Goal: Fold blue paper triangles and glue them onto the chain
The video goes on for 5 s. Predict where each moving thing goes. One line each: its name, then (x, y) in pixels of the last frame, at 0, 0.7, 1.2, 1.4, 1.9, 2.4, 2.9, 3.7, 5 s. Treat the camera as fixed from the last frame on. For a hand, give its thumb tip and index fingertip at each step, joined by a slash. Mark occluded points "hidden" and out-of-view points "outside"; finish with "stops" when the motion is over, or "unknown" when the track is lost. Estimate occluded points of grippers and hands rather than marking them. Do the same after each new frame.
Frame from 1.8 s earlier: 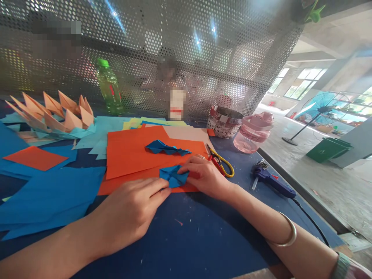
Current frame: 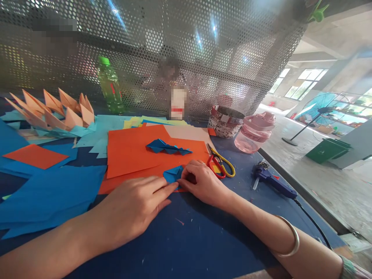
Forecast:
small folded blue paper: (173, 175) (175, 178) (173, 179) (175, 179) (173, 180) (175, 188) (174, 179) (169, 178) (167, 176)
left hand: (169, 199)/(179, 189) (174, 205)/(176, 195) unknown
right hand: (180, 181)/(185, 183) (183, 183)/(189, 176) (186, 184)/(184, 179) (190, 182)/(182, 181) (187, 178)/(184, 174) (185, 179)/(177, 182) (186, 177)/(177, 174) (178, 186)/(181, 187) (179, 185)/(180, 180)

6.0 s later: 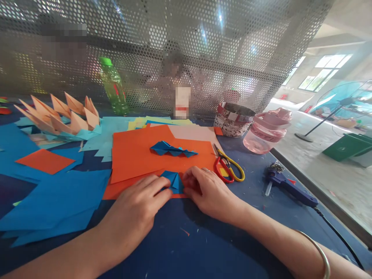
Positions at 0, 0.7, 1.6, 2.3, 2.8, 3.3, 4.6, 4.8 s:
left hand: (151, 198)/(170, 202) (159, 205)/(171, 204) (161, 206)/(180, 207) (160, 204)/(174, 211) unknown
right hand: (190, 190)/(186, 183) (181, 178)/(175, 170) (189, 195)/(181, 196) (181, 194)/(183, 194) (175, 191)/(183, 190) (176, 191)/(183, 190) (181, 185)/(182, 178) (177, 190)/(180, 178)

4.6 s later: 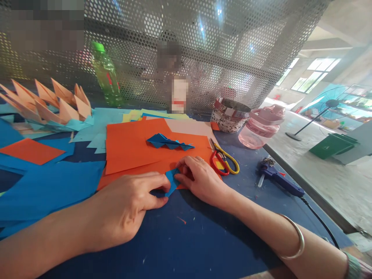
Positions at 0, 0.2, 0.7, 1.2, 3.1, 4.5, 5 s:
left hand: (154, 196)/(168, 210) (153, 196)/(168, 209) (150, 197)/(169, 209) (151, 197)/(168, 210) (167, 203)/(172, 198) (176, 219)/(168, 210) (172, 204)/(168, 207)
right hand: (177, 177)/(178, 170) (173, 182)/(176, 171) (177, 181)/(181, 180) (178, 180)/(179, 182) (176, 181)/(178, 179) (184, 169)/(178, 169) (180, 171)/(179, 174)

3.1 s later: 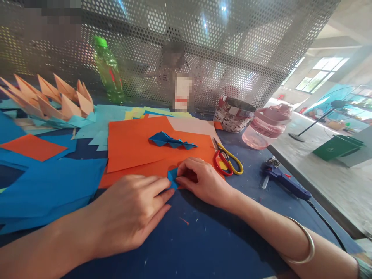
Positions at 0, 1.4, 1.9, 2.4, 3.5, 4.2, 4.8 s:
left hand: (169, 203)/(174, 198) (179, 220)/(170, 210) (175, 204)/(170, 207) (162, 184)/(168, 185) (167, 190)/(176, 185) (166, 186)/(174, 173) (163, 182)/(171, 176)
right hand: (178, 181)/(181, 179) (186, 168)/(180, 168) (183, 170)/(182, 174) (187, 177)/(188, 176) (188, 178)/(181, 178) (189, 174)/(184, 176) (176, 191)/(184, 190)

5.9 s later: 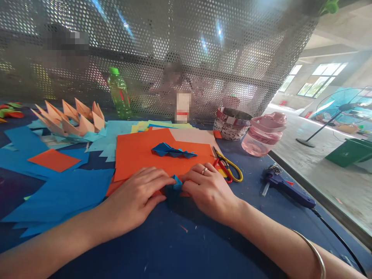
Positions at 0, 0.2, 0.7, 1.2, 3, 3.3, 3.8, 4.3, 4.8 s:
small folded blue paper: (177, 184) (178, 183) (175, 189) (175, 189) (174, 189) (176, 190) (174, 191) (174, 190) (172, 187)
left hand: (165, 192)/(174, 187) (166, 191)/(164, 200) (167, 192)/(183, 181) (165, 189)/(173, 184) (160, 199)/(171, 204) (162, 200)/(177, 199) (165, 196)/(176, 190) (156, 212)/(173, 207) (156, 218)/(182, 207)
right hand: (181, 188)/(186, 192) (188, 180)/(189, 187) (188, 182)/(188, 192) (188, 181)/(188, 188) (192, 196)/(176, 198) (191, 192)/(174, 187) (192, 193)/(178, 191) (199, 192)/(186, 202) (185, 187)/(170, 183)

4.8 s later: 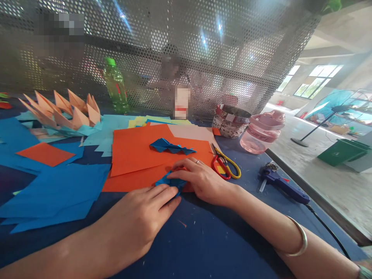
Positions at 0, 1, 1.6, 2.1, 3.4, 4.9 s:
left hand: (154, 213)/(181, 202) (158, 190)/(172, 191) (163, 199)/(177, 194) (166, 197)/(175, 195) (162, 196)/(177, 190) (174, 204)/(175, 192)
right hand: (183, 183)/(168, 179) (187, 184)/(181, 185) (188, 186)/(180, 186) (186, 183)/(178, 187) (188, 183)/(180, 192) (197, 174)/(177, 177)

